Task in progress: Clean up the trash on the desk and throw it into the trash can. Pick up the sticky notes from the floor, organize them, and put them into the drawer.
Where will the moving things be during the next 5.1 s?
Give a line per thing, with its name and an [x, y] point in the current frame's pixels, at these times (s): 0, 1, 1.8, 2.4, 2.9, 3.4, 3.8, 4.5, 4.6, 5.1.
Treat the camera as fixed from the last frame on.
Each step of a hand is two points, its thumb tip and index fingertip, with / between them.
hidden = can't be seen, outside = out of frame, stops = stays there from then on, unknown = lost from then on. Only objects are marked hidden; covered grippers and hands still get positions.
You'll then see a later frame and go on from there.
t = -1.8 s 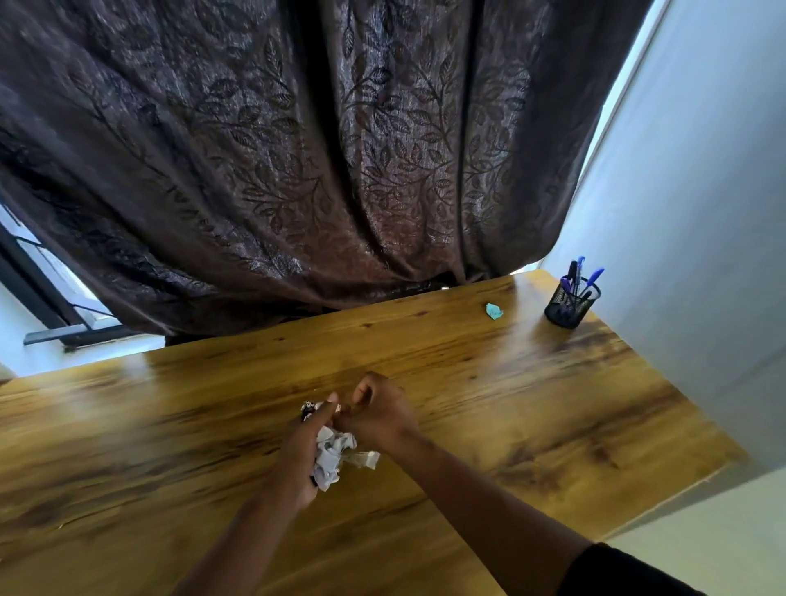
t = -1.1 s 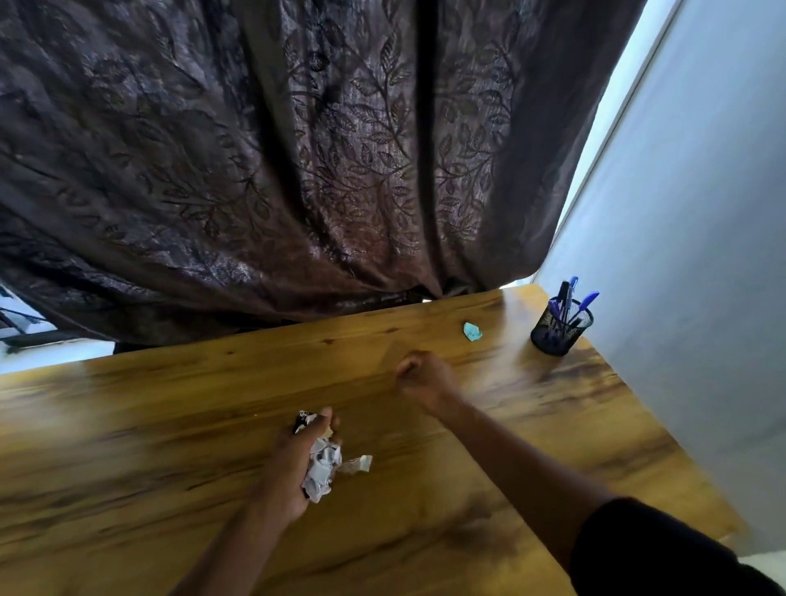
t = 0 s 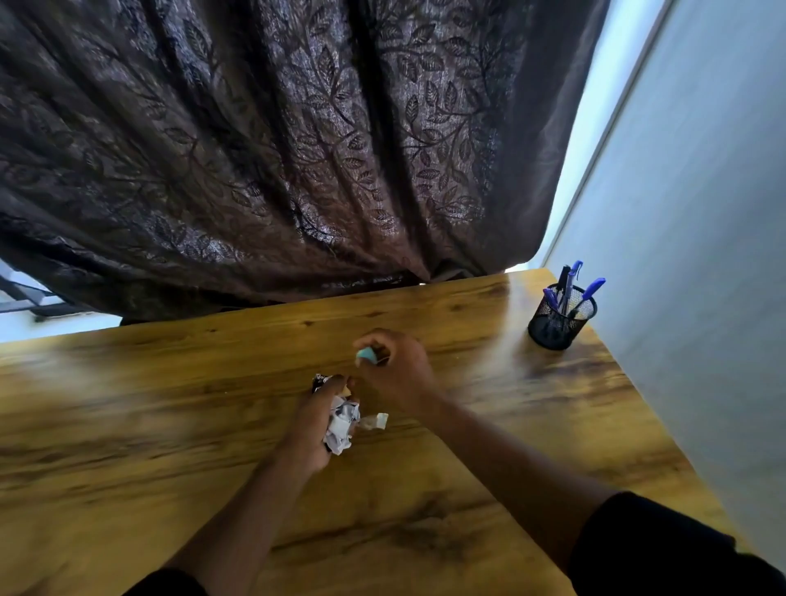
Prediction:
bunch of crumpled paper and wrappers: [341, 421] outside outside outside outside outside outside hidden hidden hidden
small crumpled teal paper: [366, 356] [449, 554] outside hidden hidden hidden hidden hidden hidden hidden
left hand: [349, 379]/[355, 394] [444, 528]/[469, 551] outside outside outside outside outside outside outside outside
right hand: [362, 363]/[359, 345] [437, 553]/[455, 508] outside outside outside outside outside outside outside outside

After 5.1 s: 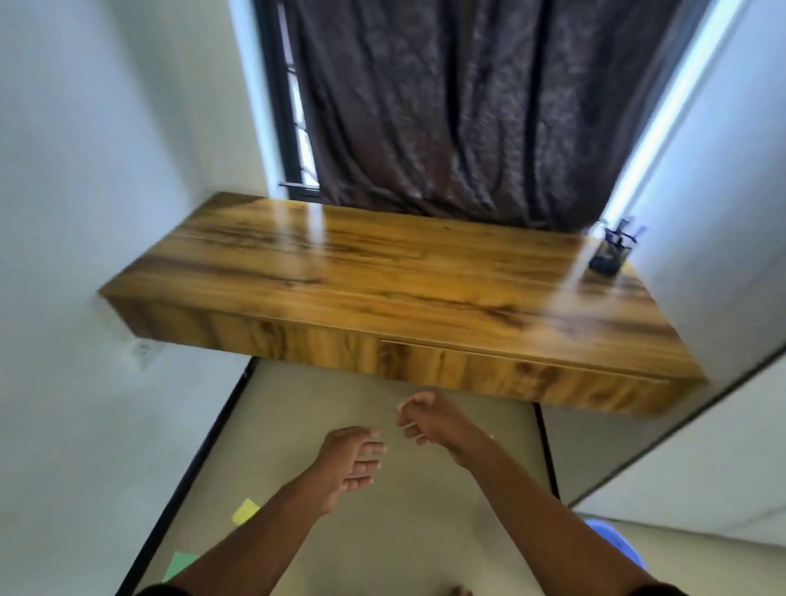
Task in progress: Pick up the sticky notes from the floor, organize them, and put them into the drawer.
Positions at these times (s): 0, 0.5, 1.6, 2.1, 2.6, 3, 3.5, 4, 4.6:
yellow sticky note pad: [246, 512] [246, 512] [246, 512] [246, 512] [246, 518] [247, 519] [232, 552] outside outside
left hand: [374, 433]/[383, 438] [216, 466]/[227, 468] [168, 581]/[178, 576] [207, 591]/[213, 587] [210, 592]/[217, 588] [213, 594]/[220, 589] [207, 587]/[211, 588] outside outside
right hand: [403, 414]/[399, 420] [240, 425]/[239, 429] [224, 519]/[224, 518] [245, 521]/[237, 505] [250, 522]/[243, 505] [249, 524]/[242, 505] [232, 548]/[226, 551] outside outside

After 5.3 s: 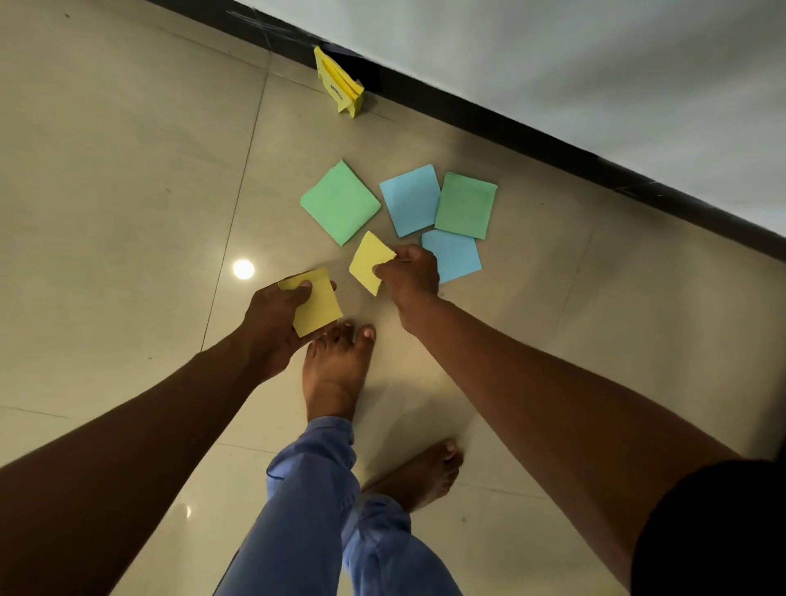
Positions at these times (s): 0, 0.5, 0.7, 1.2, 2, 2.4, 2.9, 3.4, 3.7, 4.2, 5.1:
yellow sticky note pad: [312, 302] [334, 299] [331, 292] hidden hidden hidden hidden hidden hidden hidden hidden
yellow sticky note pad: [371, 262] [371, 315] [360, 315] [348, 316] [352, 308] [340, 299] [315, 269] [297, 265] [319, 266] hidden hidden
yellow sticky note pad with red label: [340, 84] [340, 84] [340, 84] [340, 84] [340, 84] [340, 84] [336, 75] [340, 151] [360, 217] [347, 271] [286, 290]
left hand: [307, 288]/[315, 280] [342, 293]/[328, 288] [344, 303]/[335, 301] [346, 319]/[352, 305] [347, 309]/[351, 298] [336, 300]/[345, 290] [304, 274]/[318, 260] [286, 269]/[298, 255] [309, 265]/[322, 251] [310, 257]/[346, 255] [285, 286]/[296, 280]
right hand: [375, 270]/[382, 258] [388, 295]/[378, 284] [373, 289]/[367, 282] [349, 289]/[349, 274] [452, 225]/[497, 218] [391, 167]/[412, 155] [334, 93]/[369, 89] [356, 162]/[363, 158] [371, 241]/[382, 220] [372, 278]/[376, 259] [341, 210]/[367, 186]

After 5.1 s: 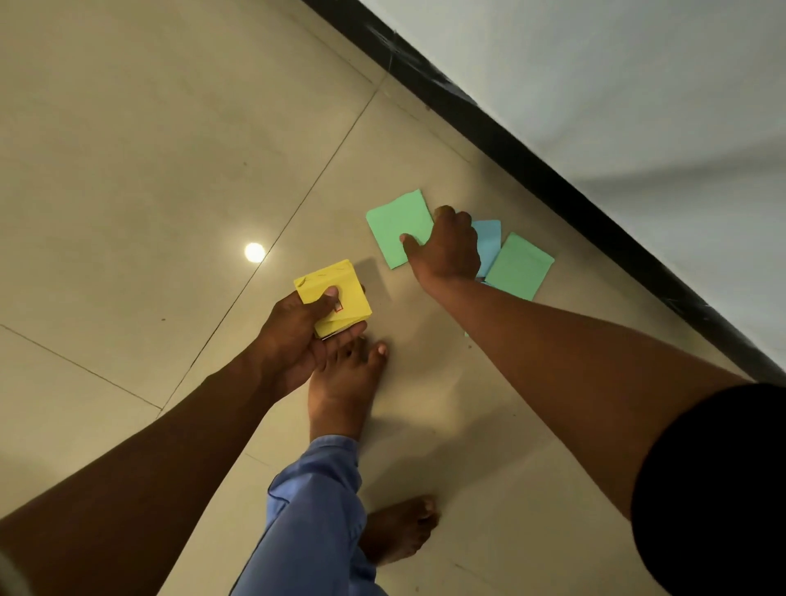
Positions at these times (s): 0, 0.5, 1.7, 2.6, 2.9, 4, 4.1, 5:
yellow sticky note pad with red label: [333, 296] [325, 289] [370, 311] [377, 320] [377, 324] [376, 313] [375, 314] [365, 317]
green sticky note pad: [400, 227] [397, 227] [403, 307] [409, 322] [410, 325] [412, 304] [411, 305] [398, 308]
green sticky note pad: [519, 267] [519, 267] [519, 267] [512, 266] [506, 282] [436, 294] [432, 299] [415, 327]
left hand: [335, 293]/[344, 289] [327, 285]/[336, 281] [374, 305]/[382, 295] [380, 315]/[384, 316] [383, 320]/[387, 313] [378, 311]/[386, 294] [378, 312]/[384, 295] [366, 319]/[374, 302]
right hand: [405, 236]/[437, 221] [397, 231]/[426, 220] [414, 312]/[403, 304] [511, 285]/[545, 241] [529, 281]/[530, 277] [423, 334]/[417, 317] [428, 335]/[412, 323] [477, 318]/[529, 305]

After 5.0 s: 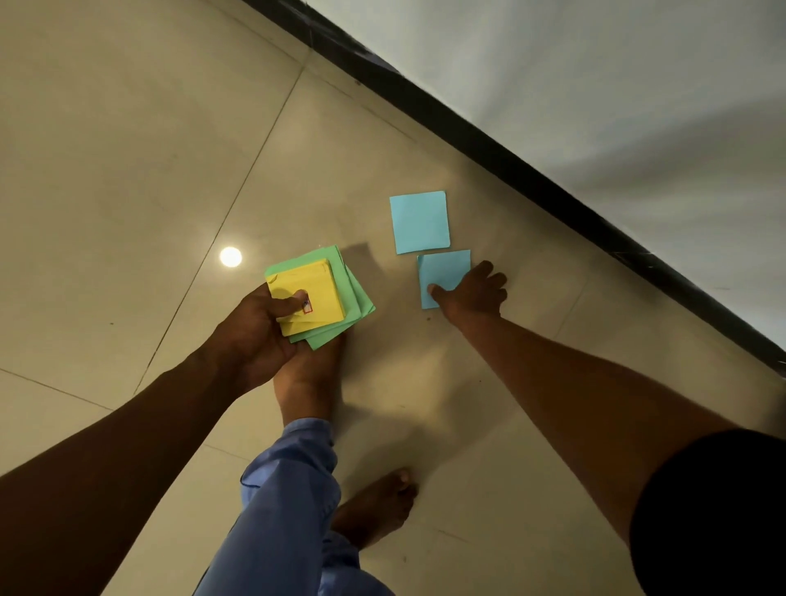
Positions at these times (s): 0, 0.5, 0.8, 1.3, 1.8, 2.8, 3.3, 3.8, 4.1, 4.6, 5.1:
yellow sticky note pad with red label: [306, 296] [303, 309] [309, 309] [321, 321] [317, 331] [309, 293] [316, 284] [351, 354] hidden hidden hidden
green sticky note pad: [341, 285] [341, 300] [351, 302] [363, 317] [359, 325] [347, 287] [359, 272] [440, 337] hidden hidden hidden
green sticky note pad: [361, 302] [361, 313] [373, 321] [387, 347] [378, 355] [355, 296] [378, 292] [592, 489] hidden hidden hidden
blue sticky note pad: [443, 276] [443, 278] [420, 290] [401, 310] hidden hidden [381, 310] [550, 534] hidden hidden hidden
blue sticky note pad: [420, 221] [420, 221] [420, 221] [420, 221] [420, 221] [420, 221] [405, 253] [510, 280] hidden hidden hidden
left hand: [307, 298]/[318, 282] [306, 307]/[314, 291] [313, 309]/[321, 291] [326, 322]/[337, 298] [320, 334]/[331, 316] [307, 295]/[318, 282] [316, 292]/[332, 269] [357, 398]/[388, 323] unknown
right hand: [431, 290]/[481, 272] [429, 290]/[465, 286] [441, 317]/[434, 297] [405, 291]/[401, 285] [372, 310]/[351, 310] [395, 233]/[447, 221] [409, 269]/[423, 247] [537, 376]/[515, 319] unknown

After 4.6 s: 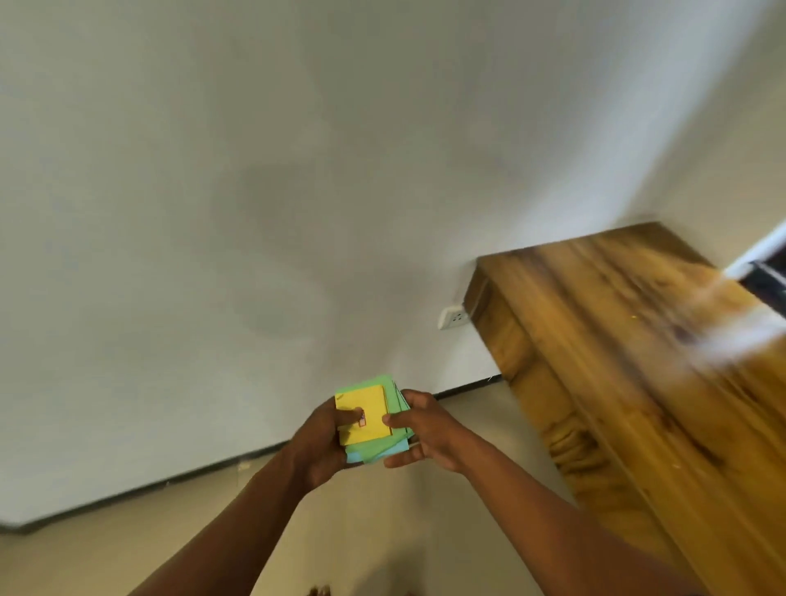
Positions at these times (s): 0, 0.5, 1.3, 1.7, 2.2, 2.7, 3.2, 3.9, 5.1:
yellow sticky note pad with red label: [362, 414] [471, 377] [711, 430] [711, 448] [707, 449] [702, 441] [676, 451] stops
green sticky note pad: [392, 401] [508, 380] [750, 432] [742, 452] [736, 449] [748, 446] [726, 461] [709, 483] [709, 483]
left hand: [364, 419]/[373, 400] [471, 380]/[483, 373] [705, 429]/[710, 409] [702, 449]/[720, 419] [704, 450]/[725, 423] [689, 425]/[700, 409] [667, 435]/[675, 425] [606, 420]/[604, 437] [537, 395]/[554, 421]
right hand: [384, 421]/[380, 410] [480, 397]/[482, 377] [724, 454]/[762, 442] [720, 473]/[769, 462] [705, 471]/[766, 466] [716, 462]/[759, 458] [692, 467]/[746, 475] [617, 476]/[596, 474] [619, 541]/[590, 507]

